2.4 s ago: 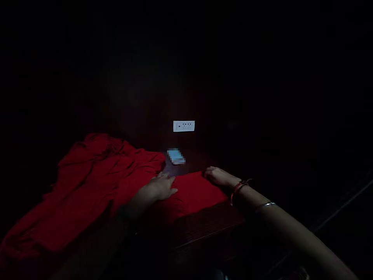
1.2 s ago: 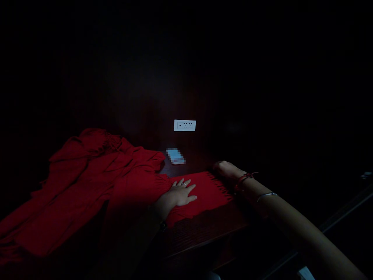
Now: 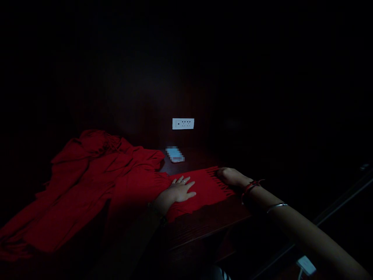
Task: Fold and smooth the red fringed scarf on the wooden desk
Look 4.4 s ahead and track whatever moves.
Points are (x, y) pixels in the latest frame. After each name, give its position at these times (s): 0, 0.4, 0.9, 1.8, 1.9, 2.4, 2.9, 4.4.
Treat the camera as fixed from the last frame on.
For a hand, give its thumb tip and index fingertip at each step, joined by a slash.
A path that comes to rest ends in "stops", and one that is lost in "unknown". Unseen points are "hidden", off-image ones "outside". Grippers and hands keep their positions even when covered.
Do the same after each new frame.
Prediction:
right hand: (222, 177)/(219, 179) (214, 173)/(209, 174) (214, 172)/(209, 174) (228, 168)/(226, 170) (223, 168)/(221, 169) (222, 180)/(220, 173) (228, 182)/(225, 174) (239, 183)/(234, 184)

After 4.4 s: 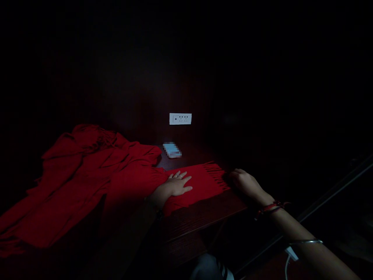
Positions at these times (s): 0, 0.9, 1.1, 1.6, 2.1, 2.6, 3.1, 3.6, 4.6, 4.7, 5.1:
right hand: (234, 178)/(229, 179) (225, 181)/(221, 174) (214, 178)/(211, 168) (215, 173)/(215, 165) (217, 171)/(217, 165) (211, 174)/(210, 167) (205, 175)/(202, 167) (200, 171)/(198, 164) (212, 172)/(210, 163) (206, 178)/(203, 168) (216, 174)/(214, 167)

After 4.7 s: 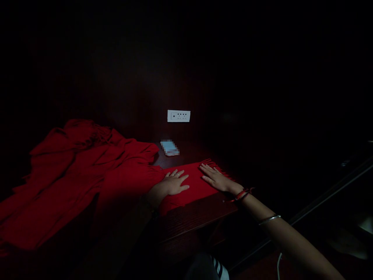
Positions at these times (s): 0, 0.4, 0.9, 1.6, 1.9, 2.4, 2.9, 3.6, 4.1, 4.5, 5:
red fringed scarf: (156, 191) (156, 191) (157, 191) (145, 195) (142, 195) (146, 190) (157, 191) stops
left hand: (190, 188)/(188, 176) (190, 188)/(188, 176) (186, 186)/(186, 177) (127, 166)/(131, 163) (122, 165)/(129, 161) (121, 169)/(129, 165) (120, 171)/(129, 167) (133, 164)/(138, 160) (180, 188)/(180, 176) (180, 188)/(180, 177) (174, 180)/(173, 171)
right hand: (203, 177)/(200, 167) (213, 174)/(211, 166) (213, 176)/(210, 168) (157, 182)/(160, 178) (151, 180)/(158, 172) (180, 154)/(182, 155) (220, 139)/(223, 141) (213, 174)/(211, 163) (216, 161)/(214, 153) (224, 169)/(218, 164) (219, 179)/(213, 164)

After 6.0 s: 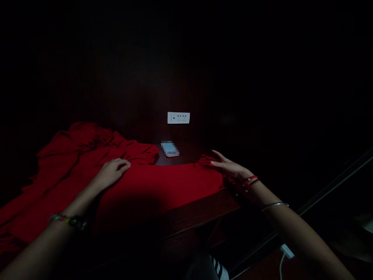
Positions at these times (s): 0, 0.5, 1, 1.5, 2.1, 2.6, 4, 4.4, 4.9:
right hand: (211, 163)/(211, 152) (209, 172)/(209, 161) (214, 174)/(207, 160) (219, 170)/(212, 159) (200, 167)/(196, 161) (208, 163)/(203, 159) (189, 169)/(190, 167) (192, 165)/(190, 163) (205, 160)/(204, 160)

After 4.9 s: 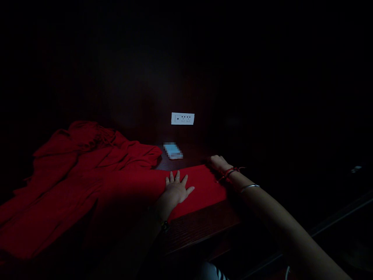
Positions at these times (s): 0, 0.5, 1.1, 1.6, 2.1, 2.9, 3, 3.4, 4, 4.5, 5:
right hand: (210, 163)/(209, 164) (216, 169)/(212, 169) (214, 167)/(210, 167) (214, 171)/(209, 171) (218, 172)/(213, 173) (227, 171)/(224, 173) (224, 177)/(220, 178) (231, 183)/(224, 184) (247, 189)/(244, 192) (249, 187)/(246, 189) (234, 181)/(231, 183)

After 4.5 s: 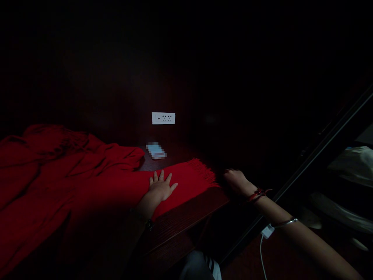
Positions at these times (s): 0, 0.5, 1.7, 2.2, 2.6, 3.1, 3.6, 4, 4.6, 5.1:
right hand: (226, 177)/(224, 180) (213, 174)/(211, 176) (199, 171)/(195, 172) (200, 169)/(198, 169) (207, 164)/(203, 166) (206, 169)/(202, 171) (206, 166)/(204, 168) (202, 165)/(200, 167) (191, 165)/(189, 161) (186, 175)/(183, 168)

